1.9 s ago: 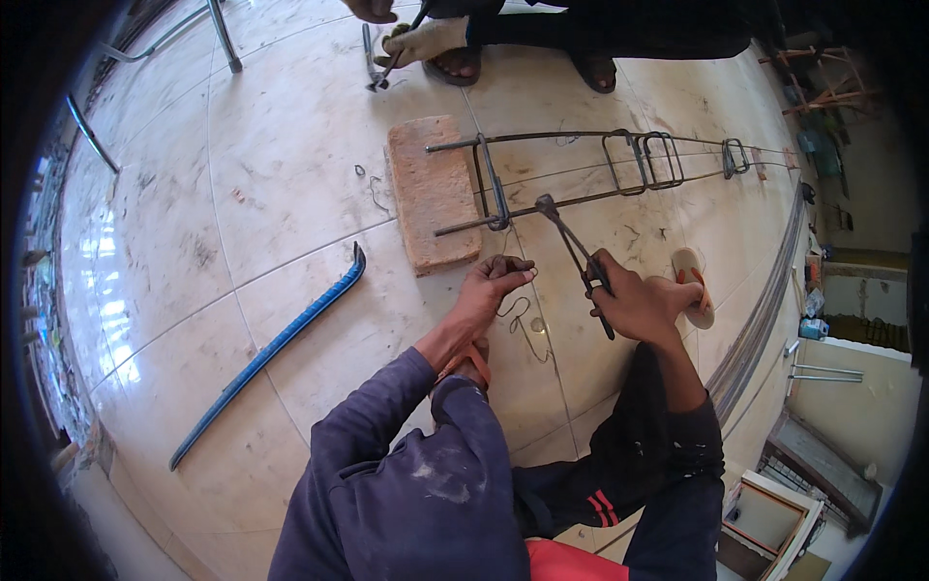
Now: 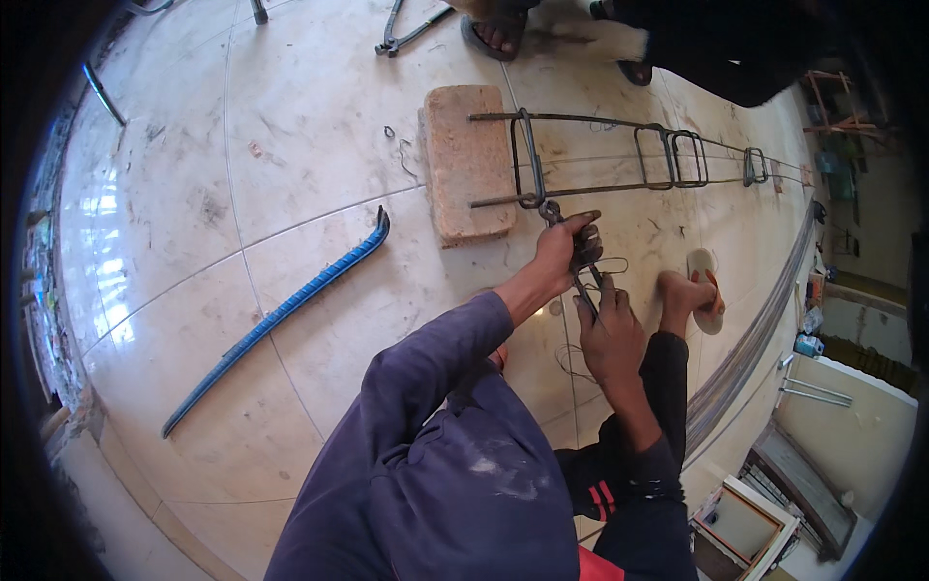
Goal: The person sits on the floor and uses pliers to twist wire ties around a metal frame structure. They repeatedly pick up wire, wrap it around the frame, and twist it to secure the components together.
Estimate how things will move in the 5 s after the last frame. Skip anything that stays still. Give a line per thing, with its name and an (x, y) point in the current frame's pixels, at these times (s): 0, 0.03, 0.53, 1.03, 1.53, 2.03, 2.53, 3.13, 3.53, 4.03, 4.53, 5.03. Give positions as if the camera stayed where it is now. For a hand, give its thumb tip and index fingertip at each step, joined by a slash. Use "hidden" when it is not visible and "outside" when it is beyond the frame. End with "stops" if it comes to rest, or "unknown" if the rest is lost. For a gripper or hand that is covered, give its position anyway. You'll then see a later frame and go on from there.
long dark steel pincer pliers: (575, 261) (575, 262) (593, 264) (596, 259) (603, 253) (597, 258) (602, 258) (605, 248) (612, 247) (603, 243) (601, 263) (605, 250)
left hand: (588, 215)/(597, 215) (586, 215)/(596, 214) (594, 199)/(589, 216) (596, 199)/(591, 208) (597, 208)/(594, 219) (592, 195)/(588, 209) (595, 205)/(592, 220) (587, 190)/(599, 206) (592, 193)/(597, 212) (595, 197)/(598, 216) (580, 190)/(587, 209) (580, 199)/(586, 212)
right hand: (577, 298)/(602, 278) (580, 300)/(606, 278) (615, 270)/(589, 301) (605, 296)/(630, 272) (629, 284)/(619, 281) (616, 300)/(629, 271) (631, 282)/(624, 294) (624, 296)/(642, 265) (648, 258)/(637, 294) (629, 286)/(641, 253) (629, 277)/(622, 284) (641, 262)/(626, 285)

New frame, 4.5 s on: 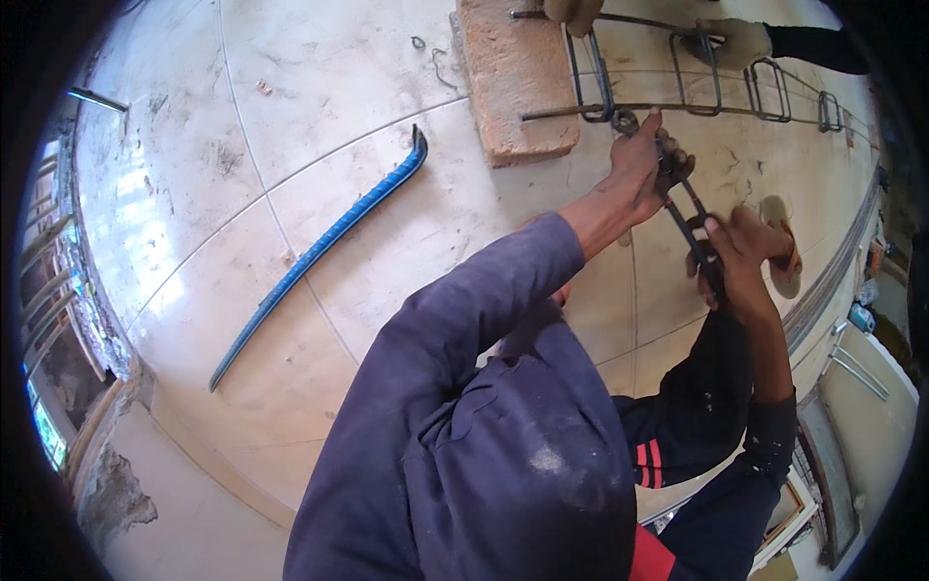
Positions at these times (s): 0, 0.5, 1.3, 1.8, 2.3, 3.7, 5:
long dark steel pincer pliers: (676, 196) (682, 182) (674, 179) (676, 174) (671, 188) (655, 204) (584, 209)
left hand: (652, 108)/(661, 131) (653, 118)/(659, 134) (664, 134)/(652, 159) (660, 121)/(667, 145) (653, 124)/(665, 150) (654, 135)/(657, 146) (574, 124)/(595, 142)
right hand: (709, 218)/(699, 224) (723, 202)/(704, 226) (713, 216)/(696, 217) (697, 236)/(714, 192) (716, 204)/(686, 224) (709, 155)/(704, 128) (605, 183)/(607, 160)

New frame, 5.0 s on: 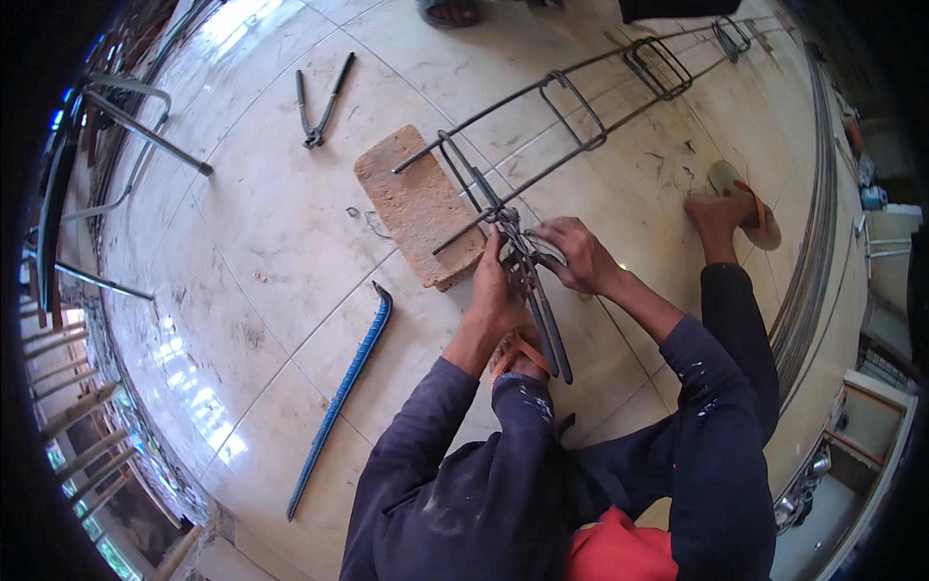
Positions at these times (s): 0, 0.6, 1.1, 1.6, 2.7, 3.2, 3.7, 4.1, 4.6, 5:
long dark steel pincer pliers: (531, 290) (531, 279) (561, 245) (566, 239) (567, 234) (563, 235) (573, 239) (586, 231) (583, 225) (579, 221)
left hand: (492, 226)/(518, 229) (496, 230)/(517, 234) (531, 283)/(534, 280) (513, 271)/(515, 268) (520, 221)/(529, 219) (523, 215)/(539, 220) (540, 207)/(552, 212) (528, 211)/(545, 215) (524, 202)/(543, 207) (492, 207)/(512, 198)
right hand: (547, 257)/(537, 238) (543, 331)/(534, 312) (602, 288)/(605, 240) (606, 279)/(600, 235) (620, 273)/(592, 230) (600, 270)/(596, 254) (604, 285)/(608, 242) (627, 245)/(612, 253) (630, 255)/(612, 213) (633, 244)/(613, 206)

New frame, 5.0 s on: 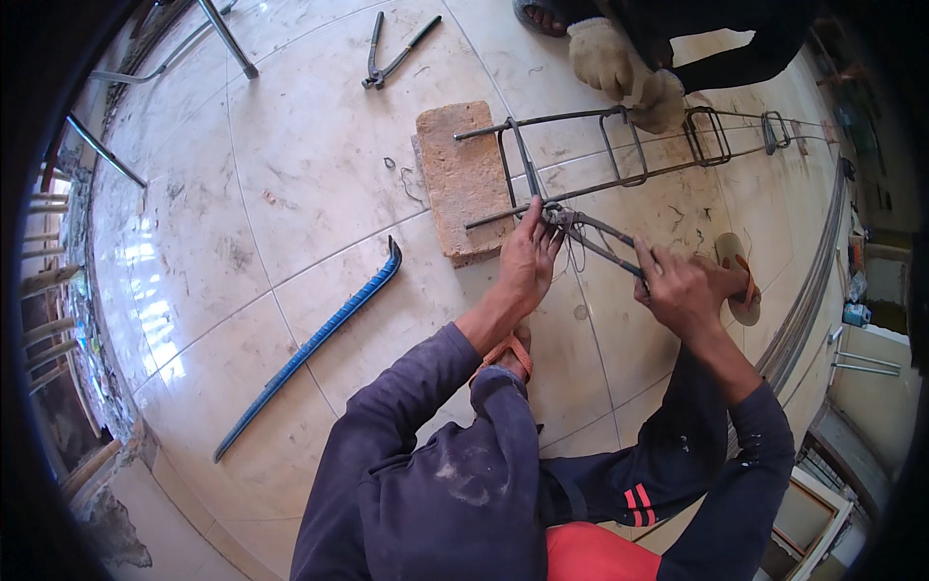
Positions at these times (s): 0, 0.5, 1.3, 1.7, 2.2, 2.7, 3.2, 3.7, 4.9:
long dark steel pincer pliers: (602, 243) (600, 264) (597, 264) (585, 265) (605, 280) (627, 264) (674, 215) (676, 284) (739, 345)
thin bent tie wire: hidden hidden hidden hidden hidden hidden (628, 206) (606, 232) (708, 199)
left hand: (529, 202)/(548, 202) (541, 199)/(557, 208) (586, 296)/(596, 267) (532, 247)/(529, 242) (555, 280)/(545, 262) (608, 290)/(603, 228) (644, 221)/(635, 182) (594, 227)/(598, 219) (700, 216)/(687, 185)
right hand: (643, 278)/(638, 239) (629, 284)/(614, 274) (621, 285)/(615, 285) (616, 283)/(596, 289) (623, 313)/(611, 303) (652, 304)/(652, 282) (721, 274)/(710, 246) (730, 320)/(712, 308) (701, 259)/(706, 223)

